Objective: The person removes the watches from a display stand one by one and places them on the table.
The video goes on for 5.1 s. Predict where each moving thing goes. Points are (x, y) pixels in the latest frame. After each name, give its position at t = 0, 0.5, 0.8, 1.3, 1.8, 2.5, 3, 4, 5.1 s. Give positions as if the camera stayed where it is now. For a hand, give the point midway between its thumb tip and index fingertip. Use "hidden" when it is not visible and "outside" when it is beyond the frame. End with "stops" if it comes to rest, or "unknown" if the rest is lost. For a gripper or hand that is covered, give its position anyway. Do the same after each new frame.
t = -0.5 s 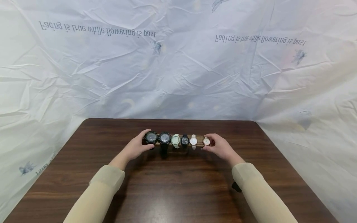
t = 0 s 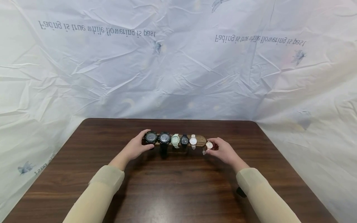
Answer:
cream-dial watch with beige strap: (209, 146) (207, 152) (204, 156) (198, 161) (197, 163) (197, 166) stops
right hand: (208, 147) (207, 154) (204, 157) (200, 161) (201, 164) (203, 167) (202, 168) (208, 148) (195, 142)

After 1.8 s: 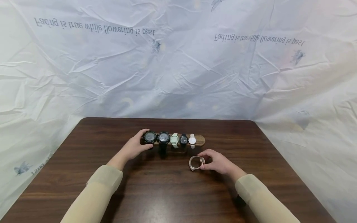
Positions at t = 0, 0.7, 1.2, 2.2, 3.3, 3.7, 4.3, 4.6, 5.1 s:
right hand: (200, 163) (202, 167) (201, 168) (207, 148) (194, 142) stops

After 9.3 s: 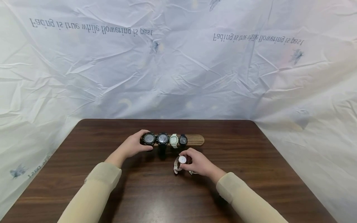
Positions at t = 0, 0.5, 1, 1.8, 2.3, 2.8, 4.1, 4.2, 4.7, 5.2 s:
white-dial watch with pale strap: (181, 162) (181, 163) (179, 165) (176, 164) (178, 168) stops
right hand: (180, 162) (183, 162) (183, 165) (181, 165) (184, 169) (186, 164) (191, 150) (192, 149) (192, 146) (189, 144)

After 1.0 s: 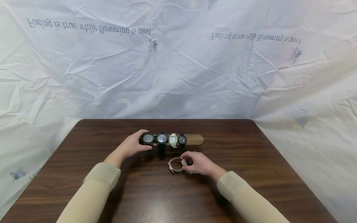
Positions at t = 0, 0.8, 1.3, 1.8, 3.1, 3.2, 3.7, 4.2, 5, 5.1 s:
right hand: (182, 164) (180, 165) (184, 168) (186, 164) (190, 150) (191, 149) (191, 145) (188, 143) (184, 143) (184, 143)

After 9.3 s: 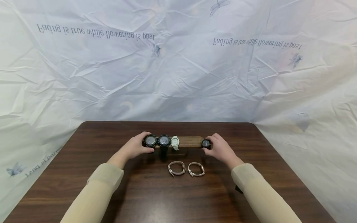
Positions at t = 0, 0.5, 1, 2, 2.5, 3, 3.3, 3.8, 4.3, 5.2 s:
small black square digital watch: (206, 144) (203, 144) (202, 148) (180, 152) (172, 154) (163, 159) (160, 164) (154, 167) (152, 170) (156, 172)
right hand: (206, 146) (204, 147) (202, 150) (180, 154) (171, 156) (162, 162) (158, 166) (152, 169) (150, 172) (160, 173)

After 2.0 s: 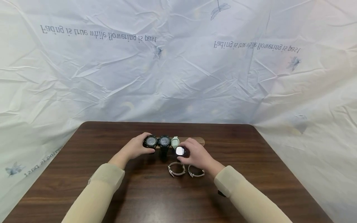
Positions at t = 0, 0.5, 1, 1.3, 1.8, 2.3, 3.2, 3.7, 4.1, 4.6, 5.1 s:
small black square digital watch: (180, 151) (172, 153) (163, 158) (160, 163) (154, 166) (152, 168) (156, 171) (154, 172) stops
right hand: (179, 154) (171, 156) (162, 161) (158, 165) (152, 168) (150, 171) (160, 172) (161, 172) (162, 173) (162, 173) (165, 169)

